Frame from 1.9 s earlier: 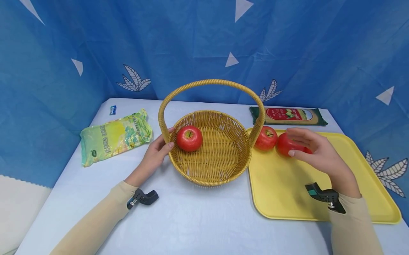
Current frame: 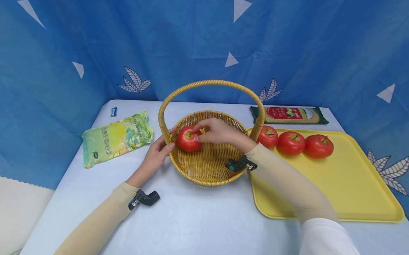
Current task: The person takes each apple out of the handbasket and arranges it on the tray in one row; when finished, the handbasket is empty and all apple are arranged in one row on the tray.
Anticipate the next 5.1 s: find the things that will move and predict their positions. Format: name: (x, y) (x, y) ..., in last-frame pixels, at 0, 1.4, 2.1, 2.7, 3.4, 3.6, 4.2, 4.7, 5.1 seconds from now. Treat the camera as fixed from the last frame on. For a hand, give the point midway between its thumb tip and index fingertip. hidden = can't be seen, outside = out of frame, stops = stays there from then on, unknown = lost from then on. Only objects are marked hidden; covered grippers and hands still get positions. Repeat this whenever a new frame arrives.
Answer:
red apple: (189, 140) (188, 142) (187, 142) (187, 139) (208, 142) (215, 143) (249, 152) (298, 152) (335, 140)
right hand: (193, 136) (182, 144) (183, 144) (182, 141) (205, 148) (212, 149) (249, 159) (300, 158) (339, 137)

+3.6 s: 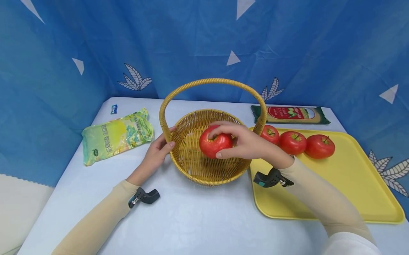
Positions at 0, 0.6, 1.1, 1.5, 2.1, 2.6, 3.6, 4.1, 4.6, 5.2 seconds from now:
red apple: (216, 142) (250, 152) (300, 152) (338, 140) (358, 137) (355, 144) (347, 147) stops
right hand: (213, 149) (251, 159) (302, 158) (341, 137) (360, 130) (359, 137) (351, 140) (353, 142) (351, 142) (358, 141)

